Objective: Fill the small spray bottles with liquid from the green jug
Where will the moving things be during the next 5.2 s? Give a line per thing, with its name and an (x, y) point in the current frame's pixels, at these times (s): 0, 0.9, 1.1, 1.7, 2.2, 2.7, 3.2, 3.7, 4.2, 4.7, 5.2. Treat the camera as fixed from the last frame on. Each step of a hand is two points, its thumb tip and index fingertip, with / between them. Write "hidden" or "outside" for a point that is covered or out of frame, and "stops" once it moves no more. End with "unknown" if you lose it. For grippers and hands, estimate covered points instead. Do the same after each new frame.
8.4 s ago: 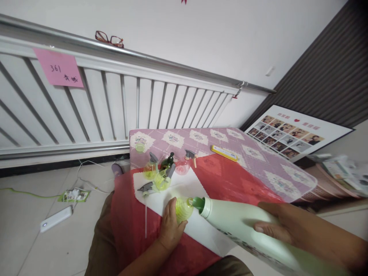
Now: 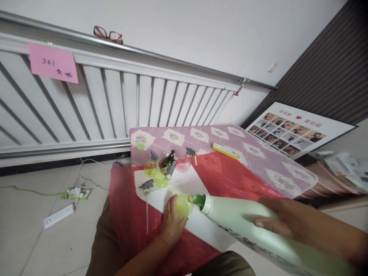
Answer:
pale green detergent jug: (252, 228) (254, 231) (256, 235) (237, 198) (226, 198) stops
grey spray head with tube: (147, 186) (147, 186) (147, 186) (147, 186) (147, 186) (147, 186) (147, 186) (148, 183) (149, 185) (160, 202) (214, 203)
left hand: (183, 218)/(175, 196) (183, 218)/(175, 196) (183, 217)/(174, 196) (182, 217)/(173, 195) (181, 216)/(172, 196) (181, 217)/(174, 197) (173, 225)/(169, 203) (149, 187)/(145, 175) (149, 191)/(146, 178) (158, 213)/(152, 189) (202, 211)/(210, 195)
right hand: (253, 217)/(260, 221) (258, 205)/(262, 205) (264, 200)/(266, 201) (241, 202)/(240, 197) (228, 207)/(228, 203) (240, 224)/(257, 220) (242, 237)/(246, 227) (223, 240)/(220, 231) (217, 241)/(214, 234) (196, 232)/(193, 224) (207, 206)/(203, 194)

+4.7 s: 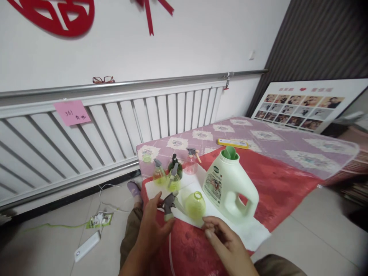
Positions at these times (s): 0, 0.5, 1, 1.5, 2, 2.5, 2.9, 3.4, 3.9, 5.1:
round yellow spray bottle: (195, 205) (195, 205) (195, 205) (195, 207) (197, 209) (196, 210) (197, 210) (200, 213) stops
grey spray head with tube: (168, 204) (208, 186) (229, 167) (221, 168) (202, 188) (202, 191) (200, 190) (200, 191) (201, 190) (197, 192)
left hand: (169, 215)/(159, 192) (203, 199)/(200, 178) (181, 199)/(177, 186) (195, 211)/(186, 191) (198, 202)/(194, 189) (197, 202)/(193, 190) (197, 199)/(196, 194) (198, 197)/(199, 190) (197, 195)/(197, 191) (187, 201)/(188, 187)
right hand: (208, 225)/(205, 219) (203, 190)/(199, 182) (226, 166)/(224, 168) (217, 168)/(216, 168) (201, 190)/(200, 185) (201, 195)/(200, 189) (204, 203)/(206, 185) (201, 197)/(200, 184) (202, 197)/(198, 185) (195, 198)/(201, 196)

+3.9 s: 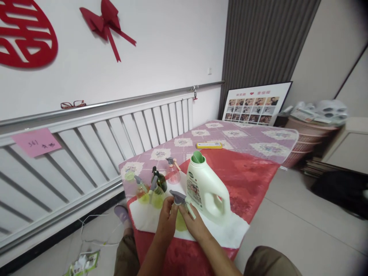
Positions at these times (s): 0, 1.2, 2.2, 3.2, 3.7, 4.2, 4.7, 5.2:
left hand: (176, 204)/(177, 199) (164, 212)/(168, 197) (169, 199)/(171, 195) (176, 213)/(170, 203) (180, 207)/(179, 202) (178, 208)/(177, 199) (179, 208)/(175, 200) (178, 207)/(176, 202)
right hand: (179, 204)/(176, 193) (175, 207)/(180, 204) (177, 206)/(174, 200) (174, 208)/(181, 205) (176, 208)/(181, 204) (181, 209)/(176, 197) (178, 209)/(178, 201) (177, 209)/(175, 203)

